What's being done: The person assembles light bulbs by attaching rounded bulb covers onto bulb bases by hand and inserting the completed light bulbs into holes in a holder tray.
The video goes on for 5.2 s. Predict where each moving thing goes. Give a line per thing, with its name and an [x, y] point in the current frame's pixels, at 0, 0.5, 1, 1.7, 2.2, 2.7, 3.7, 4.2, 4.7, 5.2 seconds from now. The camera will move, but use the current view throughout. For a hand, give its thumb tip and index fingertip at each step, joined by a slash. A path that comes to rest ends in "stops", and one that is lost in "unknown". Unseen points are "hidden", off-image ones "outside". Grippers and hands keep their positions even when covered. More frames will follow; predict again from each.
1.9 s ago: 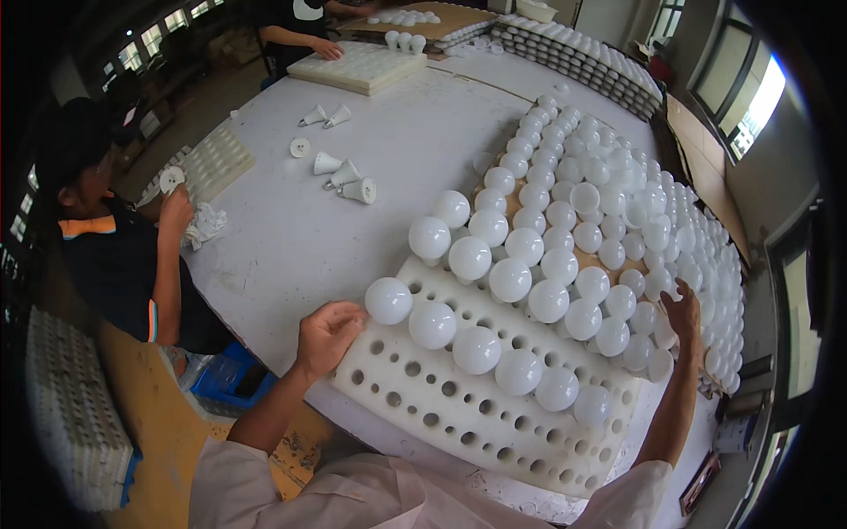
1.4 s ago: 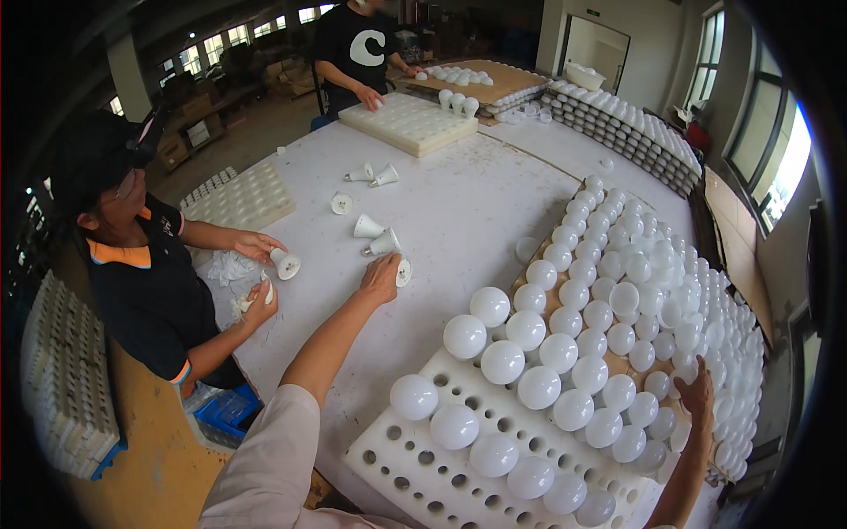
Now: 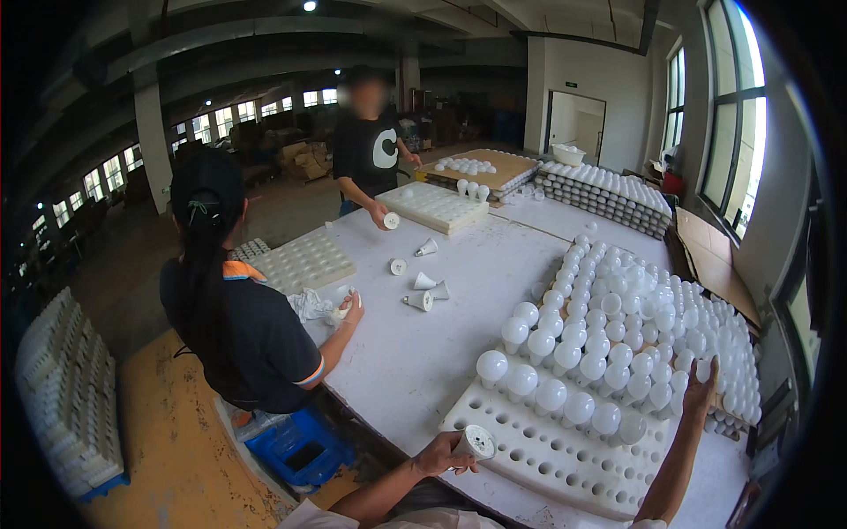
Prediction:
white conical bulb base: [472, 444] [472, 455] [476, 455] [501, 461] [489, 451] [491, 452] [462, 478] [484, 443] [659, 436] [649, 438]
round white bulb cover: [703, 370] [716, 352] [729, 324] [644, 358] [538, 448] [530, 449] [484, 486] [502, 449] [678, 443] [650, 435]
left hand: [467, 462]/[478, 449] [468, 471]/[481, 457] [472, 473]/[482, 460] [499, 474]/[513, 464] [486, 475]/[498, 461] [488, 475]/[496, 463] [475, 498]/[478, 487] [491, 468]/[479, 465] [471, 432]/[472, 427] [433, 408]/[433, 398]
right hand: [700, 370]/[701, 357] [705, 360]/[720, 332] [720, 326]/[711, 310] [654, 368]/[653, 330] [529, 474]/[537, 426] [522, 473]/[526, 433] [467, 493]/[471, 464] [481, 465]/[502, 432] [655, 446]/[686, 431] [674, 418]/[689, 399]

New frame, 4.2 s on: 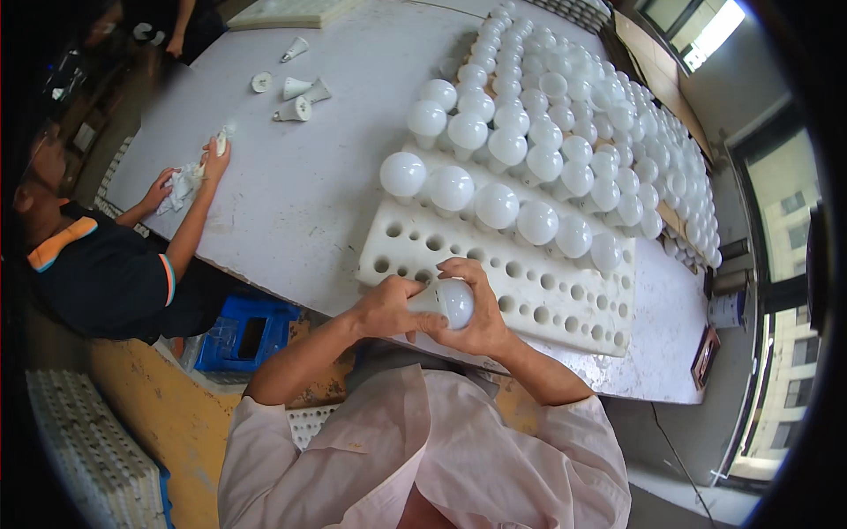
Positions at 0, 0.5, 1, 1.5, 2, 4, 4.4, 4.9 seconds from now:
white conical bulb base: [427, 303] [649, 282] [636, 281] [623, 279] stops
round white bulb cover: [454, 303] [667, 293] [633, 270] stops
white conical bulb base: [294, 110] [294, 110] [294, 110] [294, 110] [294, 110] [394, 296] [414, 313] [430, 286]
left hand: [445, 332]/[429, 320] [407, 279]/[408, 270] [352, 253]/[349, 238] [344, 240]/[336, 224] [288, 139]/[284, 114] [410, 324]/[413, 293] [427, 345]/[432, 300] [427, 334]/[440, 297]
right hand: [432, 328]/[448, 282] [637, 288]/[673, 281] [654, 255]/[671, 236] [643, 183]/[651, 174] [644, 186]/[650, 166] [568, 319]/[598, 277] [523, 345]/[533, 308] [481, 334]/[490, 269]

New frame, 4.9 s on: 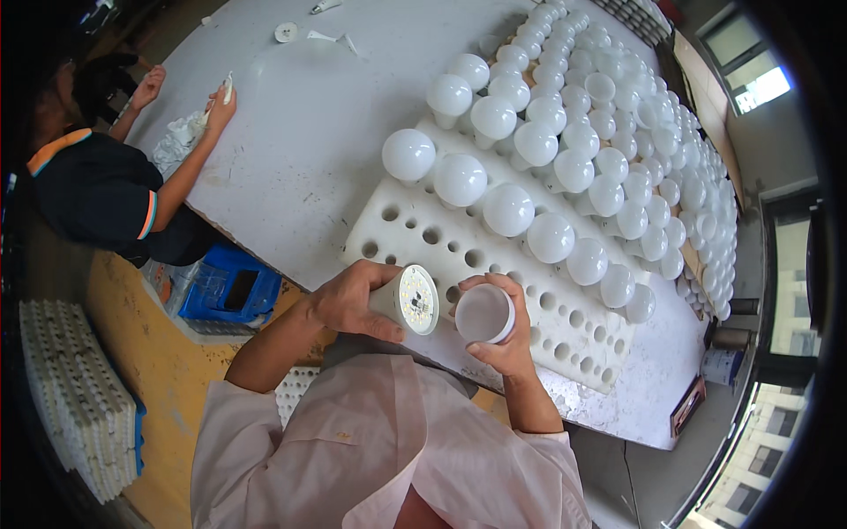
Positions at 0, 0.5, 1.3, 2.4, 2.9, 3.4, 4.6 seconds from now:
white conical bulb base: [408, 299] [428, 327] [424, 331] [602, 347] hidden hidden hidden
round white bulb cover: [484, 313] [480, 332] [451, 340] [626, 369] [659, 327] stops
white foam holder tray: [492, 258] [492, 258] [492, 258] [492, 258] [490, 276] [490, 271] [505, 259]
left hand: [401, 342]/[424, 300] [423, 365]/[434, 327] [427, 364]/[420, 327] [376, 279]/[381, 263] [327, 233]/[324, 217] [356, 256]/[353, 240] [367, 255]/[366, 233]
right hand: [461, 349]/[487, 278] [462, 366]/[478, 301] [429, 355]/[437, 301] [590, 363]/[639, 358] [643, 356]/[673, 339] [611, 366]/[611, 349] [604, 380]/[622, 369]

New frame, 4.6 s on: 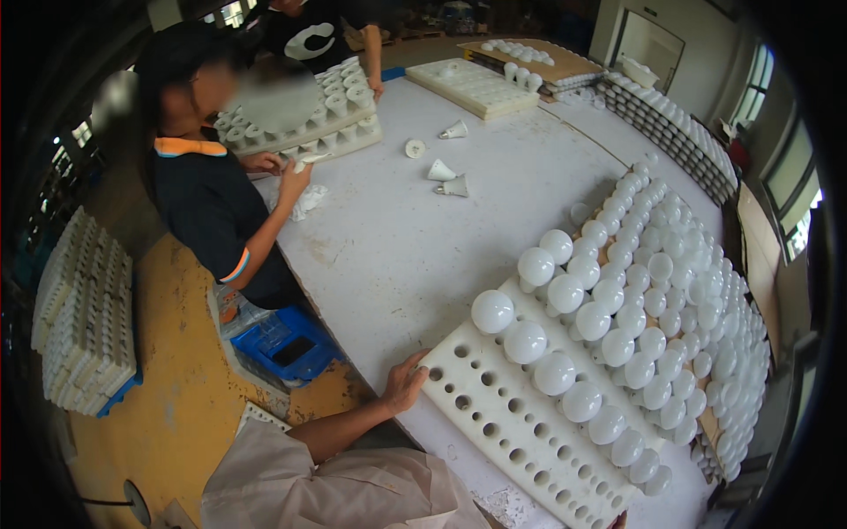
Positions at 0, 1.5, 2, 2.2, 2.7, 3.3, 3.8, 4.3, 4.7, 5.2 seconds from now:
white conical bulb base: [454, 186] [454, 186] [459, 189] [453, 205] [399, 284] [419, 292] [420, 292] [418, 293] [422, 291] [393, 303]
round white bulb cover: hidden hidden [718, 386] [695, 350] [726, 272] [712, 264] [687, 283] [737, 293] [652, 432] [674, 387]
left hand: [424, 369]/[428, 352] [438, 278]/[434, 258] [456, 208]/[451, 184] [451, 224]/[441, 198] [405, 300]/[400, 286] [433, 310]/[422, 291] [435, 312]/[423, 292] [431, 309]/[421, 293] [436, 306]/[425, 289] [405, 309]/[413, 296]
right hand: [597, 522]/[617, 514] [661, 294]/[661, 290] [723, 386]/[728, 375] [700, 353]/[702, 340] [726, 271]/[738, 254] [702, 268]/[721, 242] [675, 291]/[691, 265] [720, 304]/[755, 257] [636, 435]/[664, 407] [688, 387]/[688, 362]

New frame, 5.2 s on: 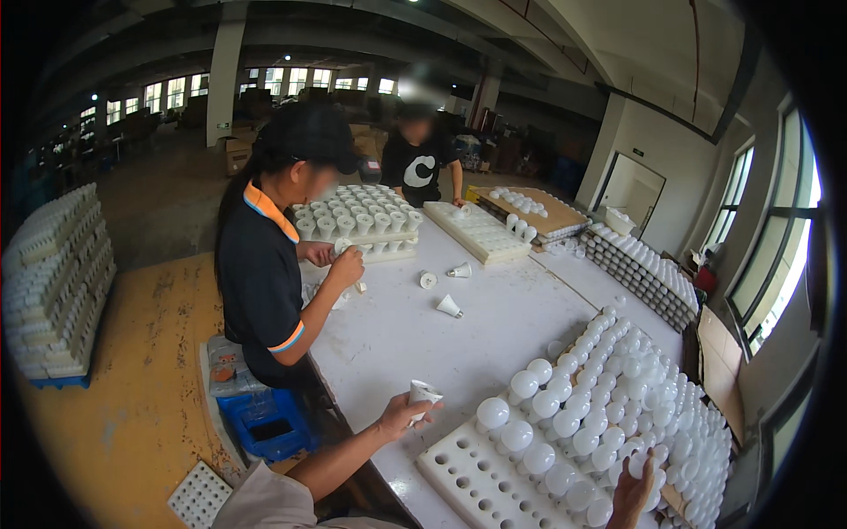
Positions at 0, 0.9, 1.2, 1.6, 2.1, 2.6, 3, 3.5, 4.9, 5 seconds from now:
white conical bulb base: [422, 397] [480, 513] [477, 507] [469, 506] [469, 501] [463, 509] [461, 515] [464, 509] hidden hidden
round white bulb cover: [641, 467] [507, 527] [502, 521] [483, 519] [478, 518] [474, 522] [471, 527] [482, 515] [477, 427] [477, 427]
white conical bulb base: hidden hidden hidden hidden [488, 373] [488, 373] [488, 373] [488, 373] [423, 336] [413, 328]
left hand: [428, 404]/[433, 397] outside/[476, 520] outside/[465, 519] outside/[450, 519] outside/[454, 515] outside/[440, 522] outside/[443, 527] [475, 518]/outside [407, 341]/[413, 335] [402, 344]/[406, 339]
right hand: [653, 462]/[652, 448] outside/[510, 510] outside/[500, 506] outside/[480, 501] [454, 524]/[470, 500] outside/[466, 511] outside/[460, 516] [456, 528]/[483, 498] [602, 422]/[611, 406] [607, 415]/[616, 406]

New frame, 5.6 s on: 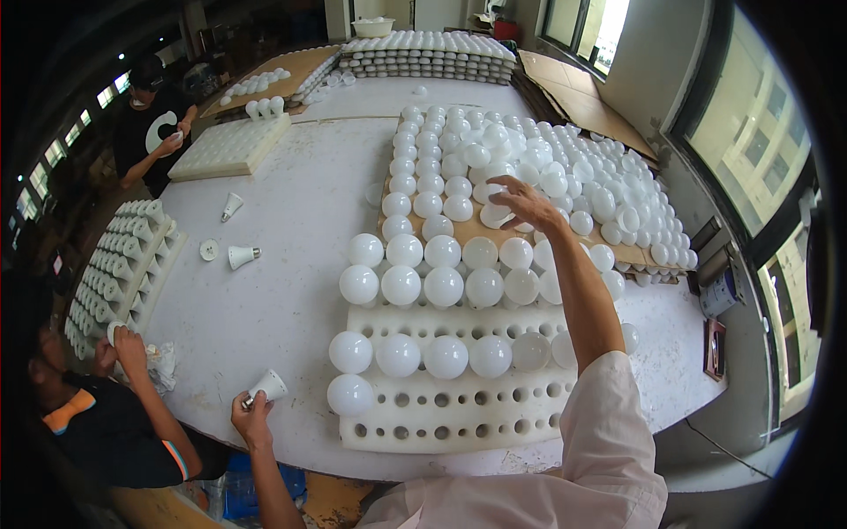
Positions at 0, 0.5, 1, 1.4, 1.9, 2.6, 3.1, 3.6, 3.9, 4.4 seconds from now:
white conical bulb base: [266, 389] [302, 439] [298, 463] [400, 478] [410, 474] [405, 476] [402, 484] [393, 492] [395, 494] [402, 499]
round white bulb cover: [496, 213] [559, 323] [515, 384] [475, 411] [467, 421] [466, 427] [451, 459] [447, 470] [448, 473] [456, 480]
left hand: [259, 393]/[249, 390] [300, 440]/[289, 428] [319, 462]/[296, 446] [434, 481]/[431, 442] [440, 477]/[442, 443] [437, 478]/[441, 452] [437, 485]/[429, 461] [441, 483]/[433, 462] [439, 472]/[440, 466] [445, 475]/[447, 481]
right hand: [492, 199]/[489, 182] [567, 357]/[554, 280] [526, 410]/[506, 349] [486, 432]/[465, 375] [482, 443]/[454, 393] [477, 451]/[451, 401] [447, 485]/[421, 442] [442, 483]/[415, 458] [447, 481]/[410, 456] [440, 490]/[422, 471]

